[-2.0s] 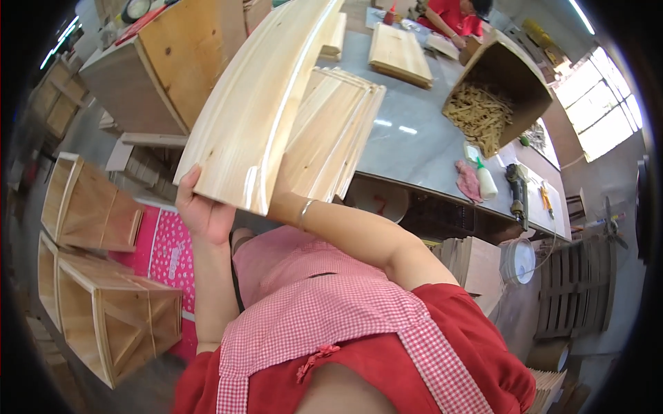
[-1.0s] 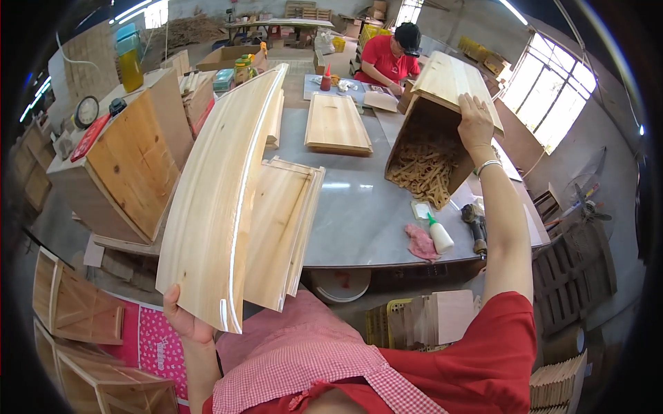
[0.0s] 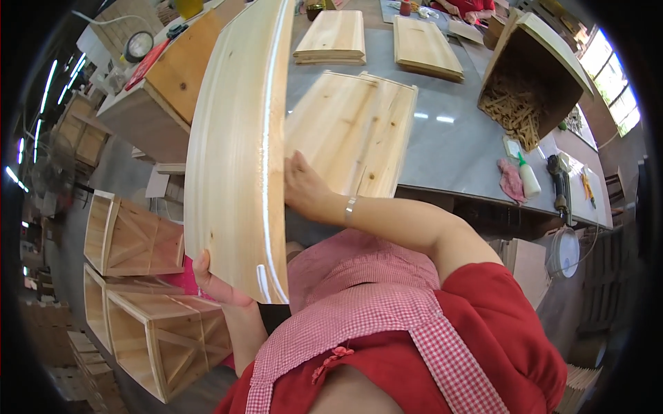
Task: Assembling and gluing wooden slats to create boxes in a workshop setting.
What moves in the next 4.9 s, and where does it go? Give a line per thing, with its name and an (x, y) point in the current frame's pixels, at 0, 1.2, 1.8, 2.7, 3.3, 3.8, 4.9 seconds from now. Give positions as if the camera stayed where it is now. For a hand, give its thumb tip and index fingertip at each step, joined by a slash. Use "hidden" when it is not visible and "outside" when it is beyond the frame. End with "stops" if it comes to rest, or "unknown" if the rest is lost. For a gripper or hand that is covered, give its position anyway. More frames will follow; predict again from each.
tapered wooden panel: (238, 145) (302, 124) (335, 119) (356, 116) stops
tapered knotty wooden panel: (381, 137) (409, 148) (408, 147) (407, 148) (405, 150) stops
tapered framed wooden panel: (326, 129) hidden (297, 112) stops
left hand: (196, 254)/(212, 220) (283, 197)/(271, 175) (321, 177)/(306, 162) (346, 179)/(338, 166) (344, 181)/(337, 167) (339, 175)/(325, 156) (336, 172)/(322, 155)
right hand: (290, 189)/(283, 167) (395, 207)/(389, 176) (392, 205)/(388, 176) (392, 205)/(387, 176) (391, 206)/(386, 175) (460, 173)/(467, 159) (571, 216)/(572, 209)

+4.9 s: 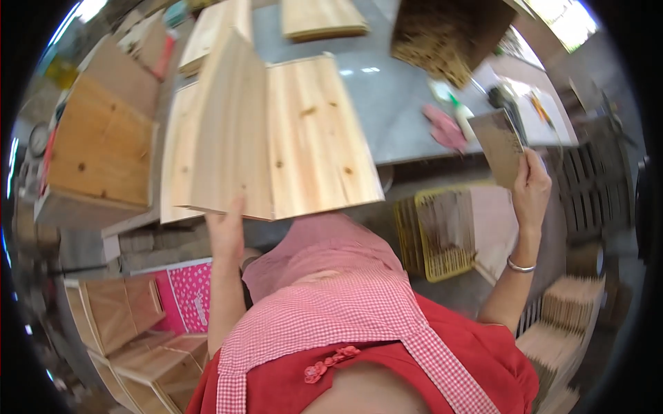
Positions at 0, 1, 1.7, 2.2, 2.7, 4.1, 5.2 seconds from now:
tapered wooden panel: (233, 126) (228, 135) (234, 130) (237, 121) (236, 113) (243, 139) (266, 150)
tapered wooden panel: outside outside outside outside outside (381, 93) (364, 89)
small square plywood base: (497, 147) (282, 41) (279, 40) (282, 39) (284, 35) (280, 38) (292, 40)
left hand: (237, 195)/(221, 180) (250, 218)/(245, 209) (263, 226)/(251, 212) (263, 223)/(252, 207) (251, 231)/(231, 201) (241, 20)/(240, 21) (251, 42)/(249, 40)
right hand: (522, 156)/(522, 146) (288, 28)/(288, 26) (274, 33)/(284, 26) (275, 34)/(283, 26) outside (394, 163)/(400, 153) (383, 179)/(384, 172)

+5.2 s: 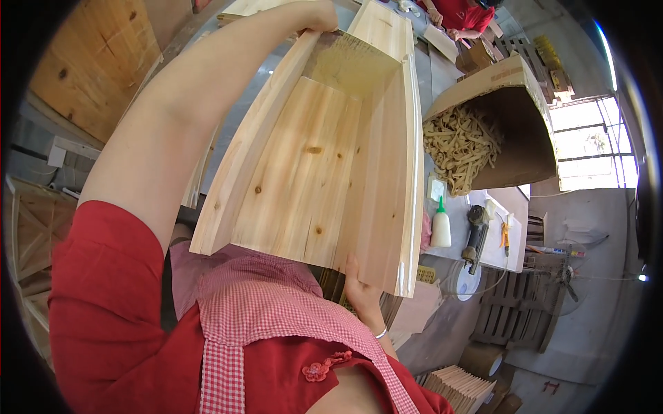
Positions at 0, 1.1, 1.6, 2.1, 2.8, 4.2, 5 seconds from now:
tapered wooden panel: (252, 143) (265, 141) (265, 141) (265, 141) (266, 122) (222, 220) (219, 221)
tapered wooden panel: (387, 176) (382, 190) (382, 190) (382, 190) (362, 240) (367, 264) (368, 260)
tapered knotty wooden panel: (302, 171) (302, 171) (302, 171) (302, 171) (302, 171) (292, 233) (284, 238)
tapered framed wooden panel: hidden (164, 111) (329, 60) (366, 134) (333, 129) (352, 171) (319, 193)
small square plywood base: (350, 64) (335, 75) hidden hidden hidden hidden hidden
left hand: (311, 34)/(311, 32) (135, 135)/(146, 125) (273, 213)/(299, 148) (283, 265)/(267, 224) (231, 229)/(233, 184) (226, 226)/(227, 198) (206, 222)/(214, 186)
right hand: (351, 256)/(355, 250) (456, 278)/(469, 252) (369, 329)/(333, 351) (415, 249)/(402, 215) (389, 244)/(369, 206) (398, 275)/(428, 248) (410, 269)/(428, 251)

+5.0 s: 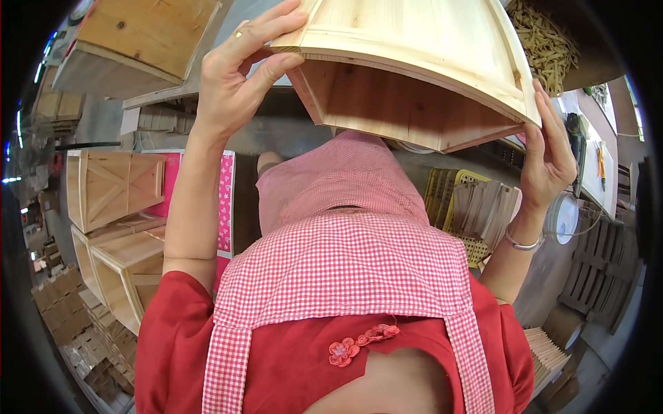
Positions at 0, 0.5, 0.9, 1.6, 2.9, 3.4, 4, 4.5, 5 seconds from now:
tapered wooden panel: (309, 88) (305, 94) (308, 106) hidden (304, 85) (304, 85) (307, 96) (313, 51) (313, 51)
tapered wooden panel: (479, 126) (472, 132) (465, 145) hidden hidden (482, 132) (469, 135) (499, 128) hidden
tapered knotty wooden panel: (383, 109) (389, 114) (392, 126) hidden (367, 94) (367, 94) (401, 113) hidden hidden
tapered framed wooden panel: (409, 26) outside (407, 9) (391, 22) outside outside (412, 12) outside outside
tan rubber band: hidden hidden hidden hidden (371, 163) (387, 132) (398, 49) (374, 48) outside
left hand: (292, 57)/(298, 16) outside outside outside (303, 195)/(284, 192) (260, 120)/(256, 109) (291, 119)/(291, 106) (483, 116)/(530, 99) (509, 120)/(529, 103)
right hand: (525, 119)/(538, 93) (525, 54)/(519, 33) (496, 16)/(489, 3) (507, 39)/(507, 35) (404, 181)/(445, 154) (520, 161)/(523, 169) (477, 92)/(485, 78) (500, 90)/(496, 80) (481, 22)/(483, 26)

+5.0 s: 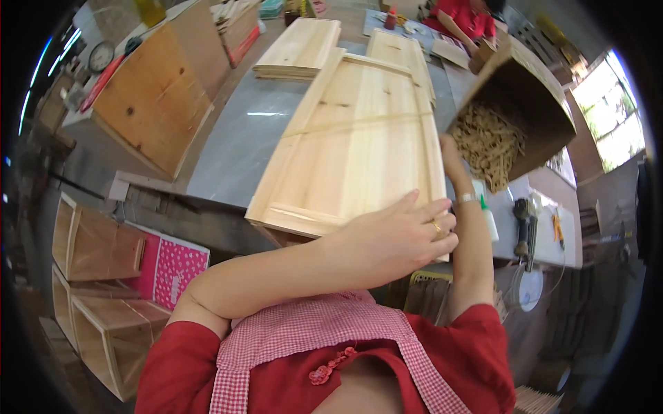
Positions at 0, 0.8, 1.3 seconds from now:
tapered framed wooden panel: (357, 140) (361, 159) (362, 162)
tan rubber band: (357, 123) (399, 85) (374, 109)
left hand: (424, 253)/(445, 235) (269, 226)/(268, 189) (247, 230)/(248, 195)
right hand: (427, 141)/(430, 144) (352, 67)/(364, 63) (465, 125)/(467, 128)

